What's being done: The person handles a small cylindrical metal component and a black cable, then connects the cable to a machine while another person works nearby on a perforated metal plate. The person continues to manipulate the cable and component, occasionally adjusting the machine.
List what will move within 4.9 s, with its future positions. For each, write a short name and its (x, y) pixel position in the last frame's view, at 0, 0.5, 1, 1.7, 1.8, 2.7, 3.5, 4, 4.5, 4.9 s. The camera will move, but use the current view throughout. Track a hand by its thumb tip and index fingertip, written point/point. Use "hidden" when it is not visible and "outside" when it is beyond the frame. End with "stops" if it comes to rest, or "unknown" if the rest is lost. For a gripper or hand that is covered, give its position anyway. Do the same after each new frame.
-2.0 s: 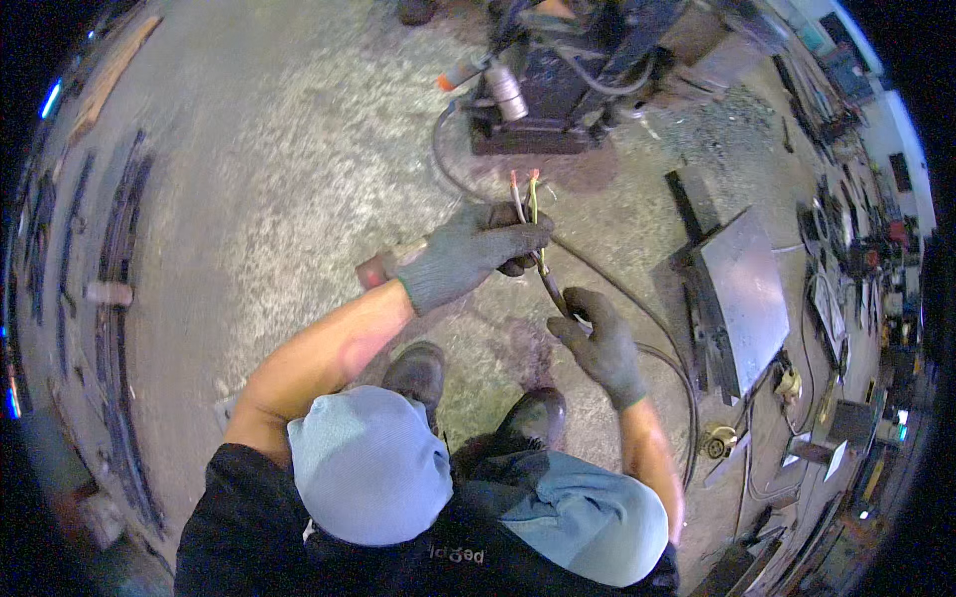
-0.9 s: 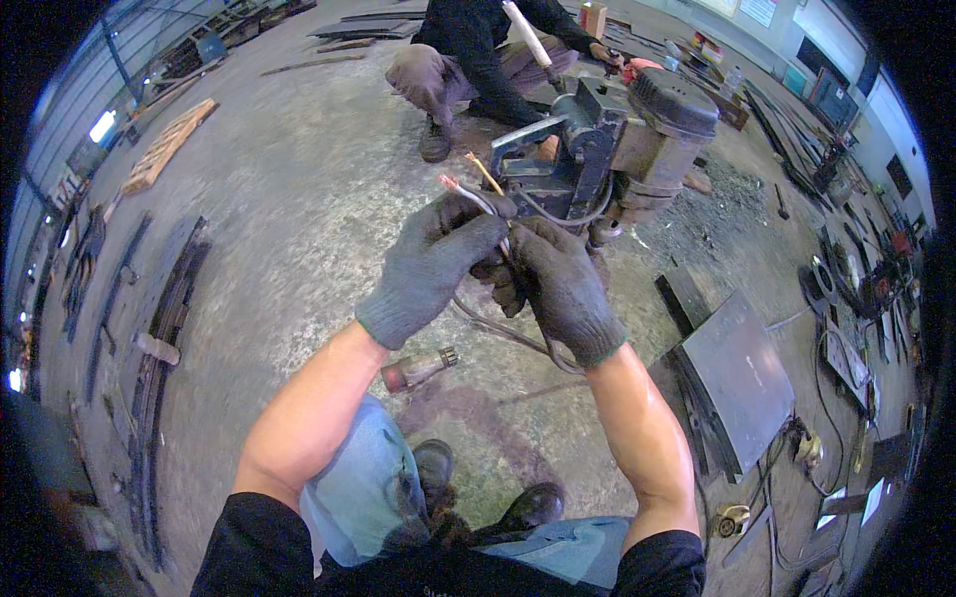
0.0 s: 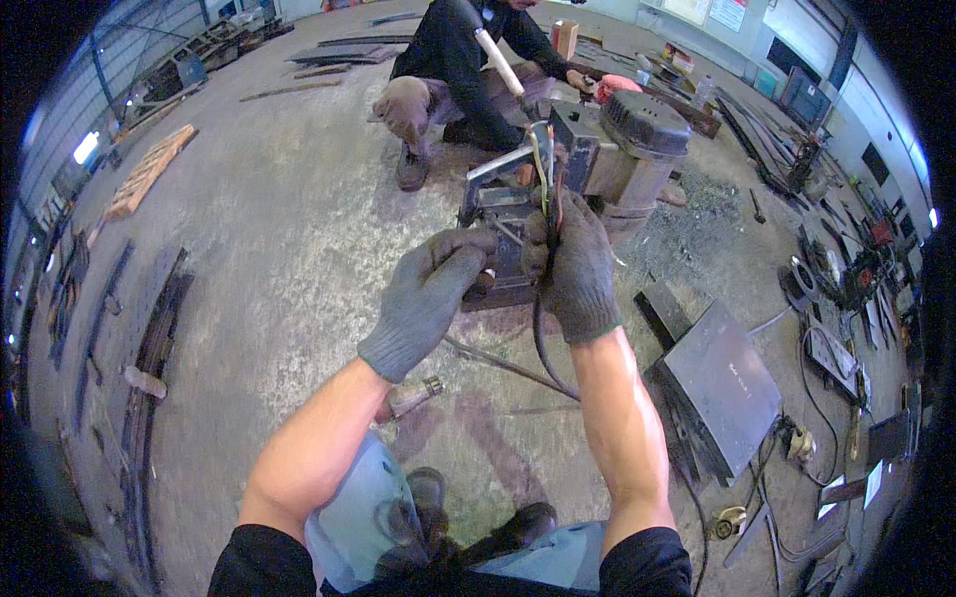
black cable with exposed wire ends: (550, 239) (507, 232) (412, 246) (476, 244) (481, 248) (522, 256) (496, 273) (474, 280) (463, 282) (458, 279)
left hand: (473, 253)/(487, 242) (446, 233)/(460, 210) (379, 211)/(391, 196) (429, 223)/(445, 222) (428, 222)/(440, 219) (455, 231)/(453, 238) (447, 242)/(437, 266) (439, 248)/(441, 278) (432, 246)/(433, 276) (434, 248)/(434, 275)
right hand: (559, 192)/(537, 196) (494, 240)/(493, 232) (426, 238)/(427, 243) (472, 246)/(467, 257) (475, 249)/(474, 256) (490, 263)/(487, 252) (469, 276)/(465, 266) (459, 279)/(466, 266) (452, 285)/(457, 271) (445, 284)/(450, 275)

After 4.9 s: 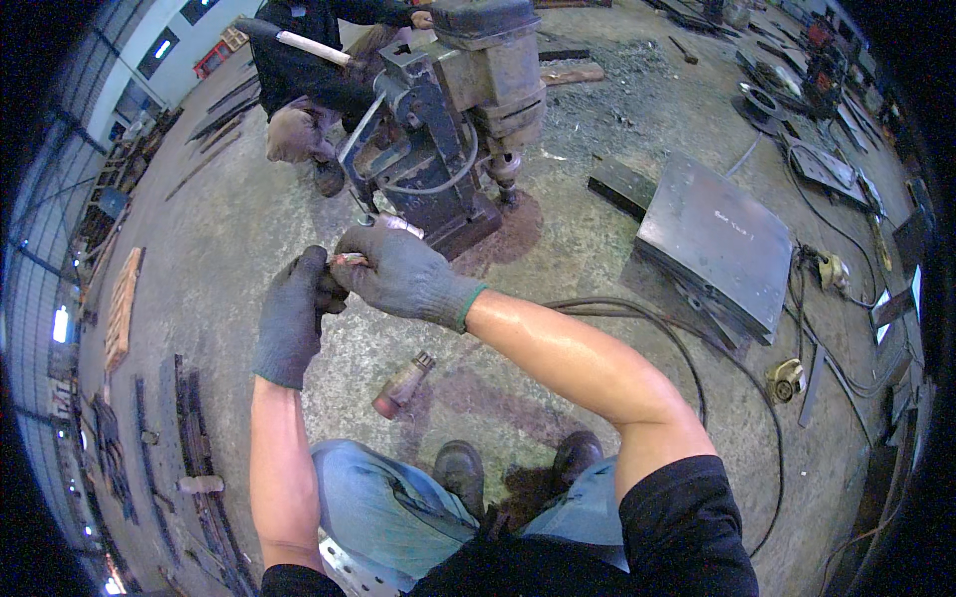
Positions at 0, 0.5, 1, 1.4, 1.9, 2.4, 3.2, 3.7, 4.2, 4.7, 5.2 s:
black cable with exposed wire ends: (354, 261) (357, 266) (379, 267) (381, 273) (400, 249) (425, 207) (429, 248) (432, 266) (462, 288) (452, 293) (404, 332)
left hand: (316, 247)/(336, 268) (314, 247)/(333, 267) (310, 241)/(330, 269) (311, 244)/(339, 255) (334, 247)/(354, 259) (325, 246)/(351, 254) (357, 259)/(350, 246) (342, 245)/(373, 247) (313, 243)/(345, 246) (320, 292)/(329, 289) (414, 407)/(390, 373)
right hand: (338, 273)/(347, 261) (343, 271)/(351, 260) (356, 272)/(351, 243) (361, 270)/(359, 244) (365, 264)/(358, 242) (361, 248)/(368, 242) (374, 261)/(378, 259) (387, 268)/(371, 243) (365, 246)/(354, 225) (385, 252)/(401, 249) (431, 313)/(449, 294)

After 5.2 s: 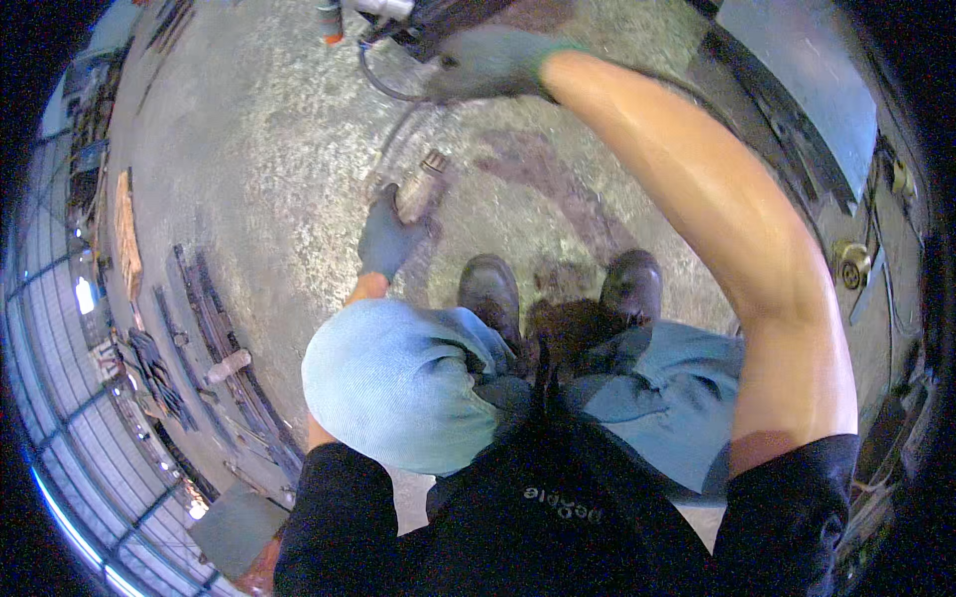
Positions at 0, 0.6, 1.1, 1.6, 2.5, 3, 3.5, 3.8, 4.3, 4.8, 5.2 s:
black cable with exposed wire ends: (400, 131) (387, 155) stops
red and grey cylindrical industrial plug: (418, 191) (396, 42) (536, 191) (479, 196) (490, 219) (467, 209) (460, 213) (478, 235) (493, 205) stops
left hand: (426, 221)/(392, 185) (413, 116)/(373, 37) (525, 232)/(520, 161) (442, 141)/(472, 140) (496, 213)/(510, 185) (435, 138)/(462, 136) (451, 124)/(470, 106) (486, 139)/(493, 120) (460, 140)/(500, 145) (472, 140)/(491, 129) (499, 187)/(492, 137)
right hand: (425, 92)/(450, 70) outside/(501, 24) (583, 141)/(591, 179) (562, 174)/(520, 215) (531, 191)/(516, 244) (531, 226)/(513, 247) (522, 267)/(505, 254) (551, 318)/(539, 293) (567, 303)/(556, 285) (538, 254)/(528, 228) (534, 258)/(525, 220)

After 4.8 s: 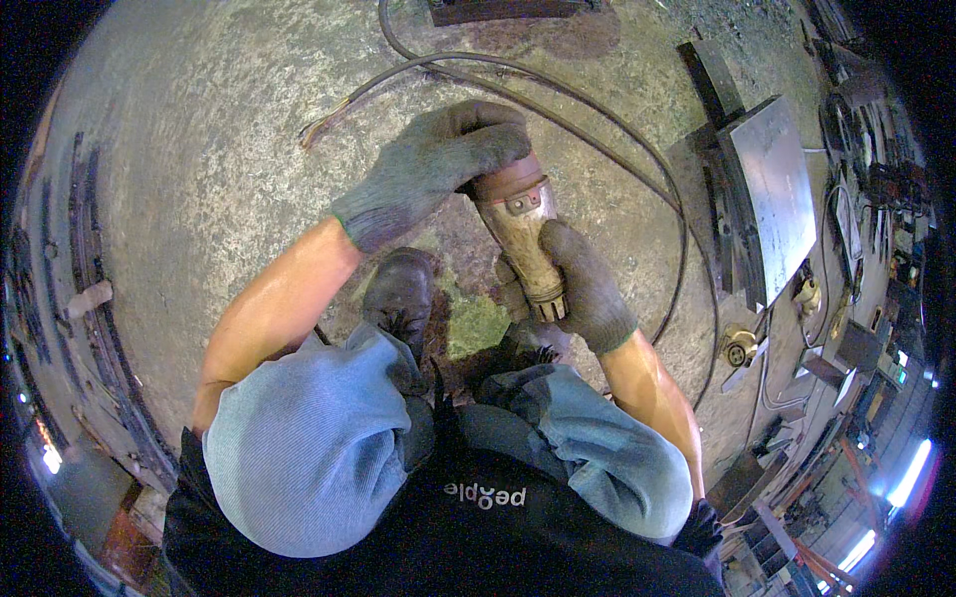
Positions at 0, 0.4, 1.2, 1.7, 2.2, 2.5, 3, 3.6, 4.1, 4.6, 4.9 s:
black cable with exposed wire ends: (347, 100) (347, 100) (347, 100) (347, 100) (347, 100) (347, 100) (347, 100) (347, 100) (347, 100) (359, 97) (418, 141)
red and grey cylindrical industrial plug: (520, 224) (533, 224) (522, 209) (574, 242) (570, 262) (583, 265) (610, 261) (576, 232) (506, 217) (547, 204) (502, 215)
left hand: (516, 143)/(522, 136) (501, 198)/(507, 140) (501, 145)/(485, 143) (475, 223)/(492, 231) (483, 215)/(480, 201) (481, 201)/(477, 190) (558, 296)/(565, 213) (542, 276)/(553, 203) (474, 178)/(450, 167) (358, 114)/(344, 91) (402, 157)/(405, 145)
right hand: (514, 280)/(506, 248) (510, 283)/(507, 239) (501, 292)/(507, 224) (499, 286)/(508, 211) (481, 293)/(485, 247) (489, 283)/(493, 238) (514, 277)/(529, 201) (503, 276)/(521, 204) (507, 255)/(532, 215) (545, 244)/(579, 209) (549, 226)/(576, 192)

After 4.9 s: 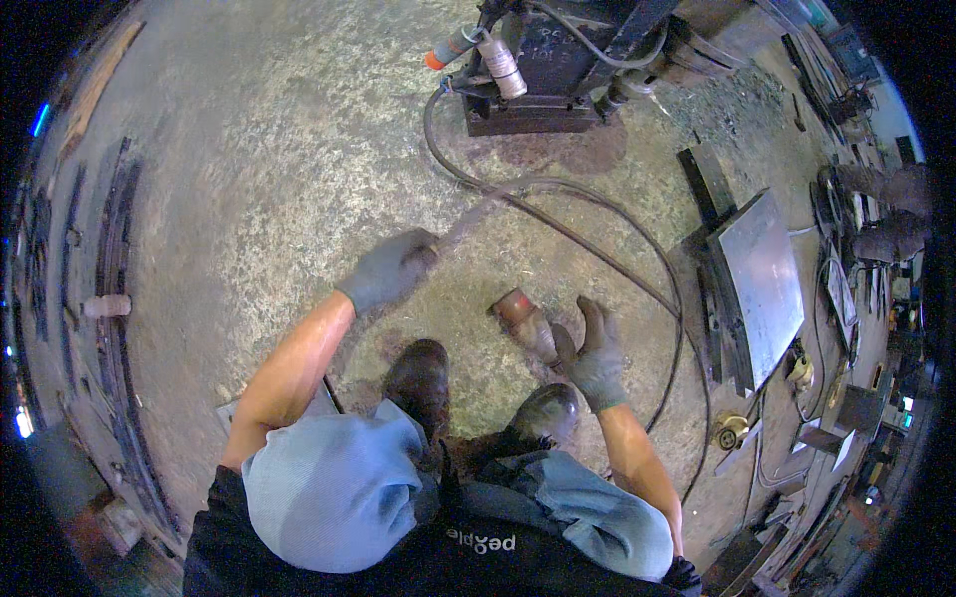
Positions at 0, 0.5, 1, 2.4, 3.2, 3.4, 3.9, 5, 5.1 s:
black cable with exposed wire ends: (445, 243) (516, 310) (495, 314) (528, 320) (532, 327) (485, 335) (484, 324) (654, 44) (625, 57)
left hand: (432, 258)/(434, 247) (490, 283)/(476, 248) (505, 311)/(509, 318) (525, 304)/(534, 303) (514, 326)/(521, 328) (482, 344)/(492, 339) (482, 327)/(477, 335) outside (747, 10)/(737, 6)
right hand: (554, 329)/(579, 299) (527, 334)/(547, 337) (510, 347)/(513, 337) (535, 324)/(535, 328) (552, 331)/(546, 310) (528, 340)/(529, 319) (521, 344)/(525, 323) unknown

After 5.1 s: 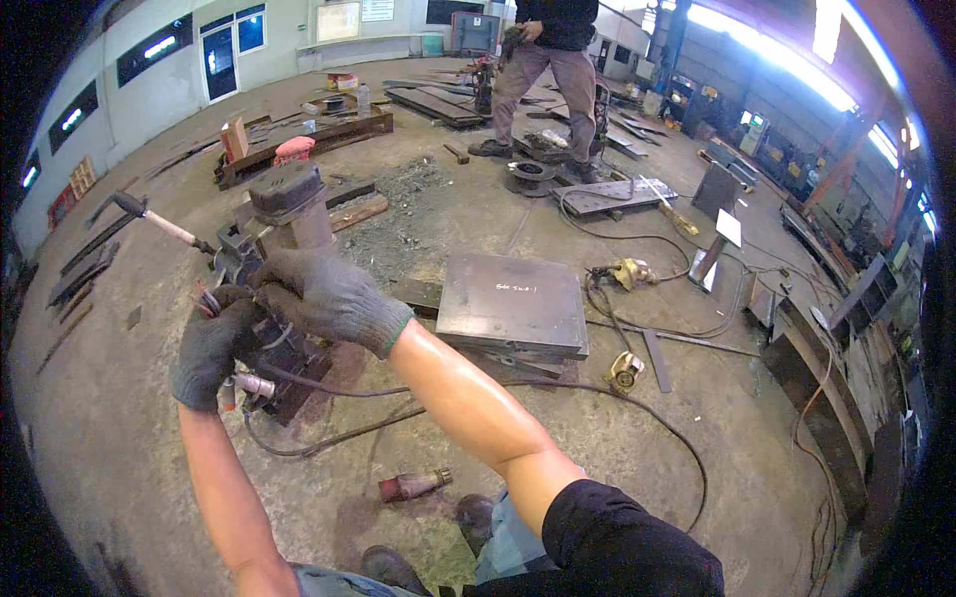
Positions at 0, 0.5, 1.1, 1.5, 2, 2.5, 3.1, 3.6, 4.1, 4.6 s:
black cable with exposed wire ends: (257, 361) (238, 354) (225, 443) (239, 433) (247, 420) (241, 439) (256, 405) (253, 426) (253, 439) (242, 440)
left hand: (251, 300)/(253, 294) (232, 299)/(236, 287) (186, 391)/(195, 400) (193, 389)/(206, 380) (237, 386)/(238, 388) (240, 399)/(239, 376) (219, 365)/(236, 346) (231, 378)/(249, 370) (261, 419)/(255, 397) (237, 409)/(236, 402)
right hand: (269, 293)/(271, 281) (241, 283)/(240, 257) (225, 406)/(228, 390) (220, 388)/(216, 364) (234, 362)/(240, 384) (239, 374)/(217, 360) (237, 319)/(237, 317) (243, 325)/(233, 306) (241, 372)/(239, 362) (227, 376)/(221, 364)

